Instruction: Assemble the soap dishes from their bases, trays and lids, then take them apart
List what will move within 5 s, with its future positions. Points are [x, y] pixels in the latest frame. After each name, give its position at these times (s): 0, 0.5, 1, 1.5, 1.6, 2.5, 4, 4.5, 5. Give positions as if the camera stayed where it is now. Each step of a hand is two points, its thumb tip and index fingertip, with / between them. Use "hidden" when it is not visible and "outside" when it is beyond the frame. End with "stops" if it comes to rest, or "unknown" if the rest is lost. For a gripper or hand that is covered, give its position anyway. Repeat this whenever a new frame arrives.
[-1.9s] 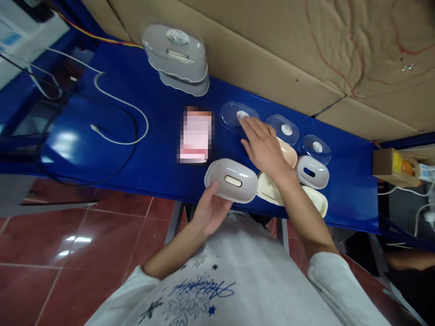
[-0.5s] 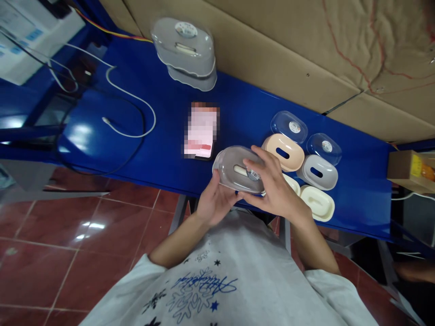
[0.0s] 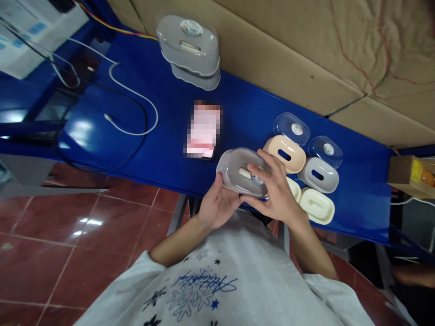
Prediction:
large grey slotted soap tray: [242, 173] [239, 172] [240, 134] [245, 135] stops
peach slotted soap tray: [285, 154] [285, 154] [285, 154] [285, 154] [285, 154] [285, 154] [279, 179] [275, 184] [276, 178]
clear oval lid with sticker: [247, 172] [244, 171] [241, 132] [246, 132] stops
clear oval lid with sticker: [292, 129] [292, 129] [292, 129] [292, 129] [292, 129] [292, 129] [292, 129] [292, 129] [282, 175]
cream soap dish base: [293, 189] [293, 189] [293, 189] [282, 188] [285, 187] [278, 185] [290, 180] [285, 185] [285, 178]
left hand: [221, 168]/[244, 161] [217, 168]/[234, 159] [218, 167]/[233, 157] [229, 174]/[243, 165] [236, 178]/[247, 169] [255, 182]/[256, 172] [268, 174]/[263, 164] [264, 178]/[260, 168] [261, 167]/[267, 166]
right hand: [241, 197]/[244, 166] [241, 192]/[244, 162] [236, 149]/[241, 122] [270, 204]/[266, 196] [274, 204]/[267, 195] [291, 181]/[288, 167] [296, 206]/[305, 194] [288, 151]/[303, 123] [281, 198]/[289, 167]

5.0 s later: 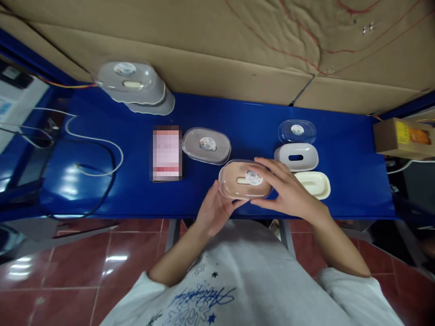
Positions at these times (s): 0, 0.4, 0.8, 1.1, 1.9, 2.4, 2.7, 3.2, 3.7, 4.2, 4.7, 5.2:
large grey slotted soap tray: [207, 147] [207, 147] [207, 147] [207, 147] [207, 147] [209, 131] [206, 124] stops
peach slotted soap tray: [244, 181] [243, 184] [242, 187] [245, 185] [255, 162] [252, 140] [250, 132] stops
small light grey slotted soap tray: [297, 158] [297, 158] [297, 158] [297, 158] [297, 158] [297, 158] [297, 158] [297, 158] [297, 158] [276, 164] [246, 181] [247, 184]
clear oval lid with sticker: [207, 144] [207, 144] [207, 144] [207, 144] [207, 144] [209, 127] [207, 120] stops
clear oval lid with sticker: [246, 178] [246, 183] [247, 187] [250, 185] [257, 161] [253, 137] [251, 129] stops
clear oval lid with sticker: [297, 132] [297, 132] [297, 132] [297, 132] [297, 132] [297, 132] [297, 132] [297, 132] [297, 132] [297, 132] [297, 132] [289, 150]
cream soap dish base: [243, 182] [243, 185] [243, 188] [245, 186] [254, 164] hidden hidden hidden hidden hidden hidden hidden
cream soap dish base: [311, 186] [311, 186] [311, 186] [311, 186] [311, 186] [311, 186] [311, 186] [308, 185] [247, 186] stops
left hand: [221, 176]/[236, 170] [228, 182]/[233, 171] [231, 188]/[233, 172] [230, 187]/[234, 172] [211, 180]/[211, 167] [206, 158]/[202, 141] [208, 151]/[202, 134] [237, 186]/[244, 174] [230, 182]/[244, 182] [229, 177]/[239, 172] [229, 176]/[241, 172] [228, 179]/[237, 174]
right hand: [254, 200]/[249, 168] [253, 204]/[246, 173] [253, 204]/[248, 178] [254, 208]/[253, 176] [259, 178]/[259, 150] [256, 158]/[252, 130] [253, 153]/[249, 117] [295, 203]/[295, 191] [248, 208]/[238, 195] [273, 183]/[269, 164] [256, 198]/[247, 180] [281, 164]/[288, 142]

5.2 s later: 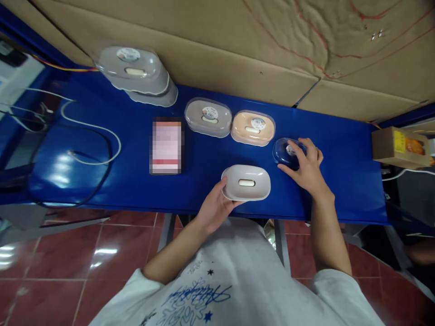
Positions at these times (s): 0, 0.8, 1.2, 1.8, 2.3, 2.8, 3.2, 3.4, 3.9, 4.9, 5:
peach slotted soap tray: [253, 129] [253, 129] [253, 129] [253, 129] [253, 129] [253, 129] [247, 143] [244, 158] [244, 158] [243, 188] [244, 188]
small light grey slotted soap tray: [246, 182] [245, 184] [246, 183] [289, 161] [294, 140] [291, 138] stops
clear oval lid with sticker: [254, 126] [254, 126] [254, 126] [254, 126] [254, 126] [254, 126] [251, 139] [249, 140] [249, 123] [242, 126] [242, 126]
clear oval lid with sticker: [290, 151] [249, 180] [249, 180] [294, 158] [296, 138] [293, 134] stops
cream soap dish base: hidden hidden hidden hidden hidden hidden hidden [243, 159] [243, 159] [241, 191] [241, 192]
cream soap dish base: [246, 183] [246, 185] [247, 187] [273, 168] [293, 142] hidden hidden hidden hidden hidden hidden
left hand: [227, 176]/[237, 172] [229, 177]/[245, 174] [225, 178]/[249, 175] [227, 184]/[233, 178] [220, 184]/[227, 183] [215, 184]/[220, 184] [218, 188]/[224, 184] [231, 196]/[235, 182] [230, 202]/[235, 188] [244, 209]/[226, 168] [244, 207]/[230, 172]
right hand: [280, 165]/[288, 143] [246, 202]/[251, 171] [245, 203]/[257, 167] [284, 175]/[283, 159] [289, 154]/[300, 130] [255, 142]/[260, 106] [248, 157]/[244, 126] [248, 161]/[246, 125] [245, 137]/[243, 113] [250, 206]/[240, 175] [251, 206]/[241, 175]

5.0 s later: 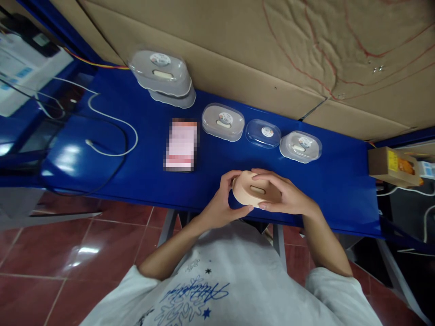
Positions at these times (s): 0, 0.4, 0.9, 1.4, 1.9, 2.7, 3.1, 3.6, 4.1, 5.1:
large grey slotted soap tray: [223, 123] [223, 123] [220, 123] [218, 142] [218, 142] [220, 169] [214, 181] [220, 149] [224, 150] [224, 150]
peach slotted soap tray: [256, 189] [264, 161] [268, 159] stops
small light grey slotted soap tray: [300, 148] [300, 148] [300, 148] [300, 148] [300, 148] [300, 148] [300, 148] [300, 148] [298, 148] [287, 196]
clear oval lid with sticker: [302, 144] [302, 144] [302, 144] [302, 144] [302, 144] [302, 144] [302, 144] [302, 144] [299, 144] [315, 164]
large cream soap dish base: hidden hidden hidden [217, 143] [217, 143] [218, 170] [219, 187] [212, 195] [213, 187] [216, 187]
left hand: [253, 208]/[242, 173] [242, 205]/[250, 184] [235, 207]/[236, 183] [226, 185]/[226, 163] [236, 194]/[243, 174] [205, 189]/[198, 171] [210, 196]/[199, 162] [212, 212]/[194, 176] [206, 203]/[203, 177] [291, 218]/[274, 177]
right hand: [259, 208]/[252, 178] [263, 178]/[260, 157] [217, 138]/[213, 99] [225, 137]/[226, 105] [218, 139]/[218, 115] [209, 187]/[208, 152] [214, 205]/[205, 163] [219, 166]/[213, 138] [281, 142]/[278, 125] [301, 188]/[308, 141]

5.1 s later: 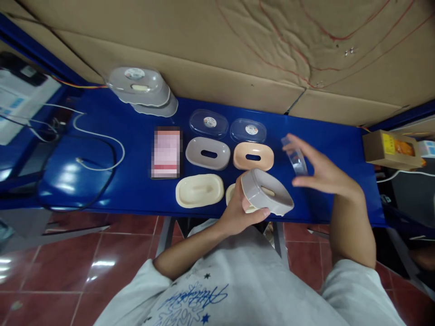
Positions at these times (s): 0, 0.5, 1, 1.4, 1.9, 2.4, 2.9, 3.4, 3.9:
large grey slotted soap tray: [208, 153] [208, 153] [208, 153] [208, 153] [208, 153] [208, 153] [208, 153] [205, 153] [196, 184]
small light grey slotted soap tray: [267, 192] [261, 193] [272, 196] [294, 164] [294, 161] stops
clear oval lid with sticker: [295, 157] [287, 136] stops
large cream soap dish base: [200, 190] [200, 190] [200, 190] [200, 190] [200, 190] [200, 190] [194, 191] [191, 201] [194, 187]
cream soap dish base: [267, 195] [261, 195] [272, 198] [268, 203] [277, 200] [289, 194] stops
left hand: [272, 214]/[257, 174] [266, 212]/[252, 172] [275, 216]/[263, 180] [272, 226]/[261, 181] [274, 227]/[260, 180] [236, 209]/[249, 206] [189, 219]/[196, 222] [178, 204]/[191, 187] [168, 187]/[193, 173]
right hand: [285, 183]/[287, 134] [285, 167]/[286, 130] [279, 210]/[271, 174] [291, 177]/[296, 152] [279, 224]/[278, 183] [280, 208]/[277, 182] [204, 205]/[197, 195] [207, 175]/[202, 164] [209, 206]/[196, 200]

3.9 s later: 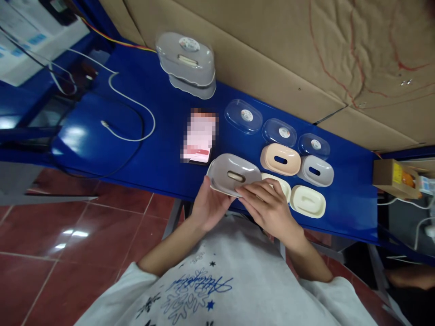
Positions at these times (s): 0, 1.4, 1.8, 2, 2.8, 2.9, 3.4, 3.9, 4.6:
large grey slotted soap tray: [234, 176] [240, 177] [236, 171] [241, 131] [246, 125] stops
peach slotted soap tray: [281, 159] [281, 159] [281, 159] [281, 159] [281, 159] [281, 159] [256, 181] [249, 185] [256, 178]
clear oval lid with sticker: [244, 116] [243, 176] [237, 169] [243, 128] [247, 122] stops
clear oval lid with sticker: [280, 133] [280, 133] [280, 133] [280, 133] [280, 133] [280, 133] [280, 133] [276, 142] [261, 176]
cream soap dish base: [276, 187] [276, 187] [276, 187] [276, 187] [263, 187] [252, 191] [260, 184] [253, 187] [261, 179]
left hand: [211, 173]/[226, 164] [214, 168]/[232, 163] [210, 160]/[232, 158] [212, 162]/[231, 158] [242, 184]/[251, 180] [240, 181]/[251, 178] [242, 172]/[255, 171] [240, 175]/[243, 169] [243, 165]/[256, 165]
right hand: [243, 199]/[233, 191] [243, 199]/[246, 165] [238, 186]/[241, 151] [240, 147]/[243, 116] [256, 201]/[251, 194] [261, 194]/[256, 180] [264, 204]/[256, 193] [269, 154]/[274, 132] [252, 197]/[263, 164]

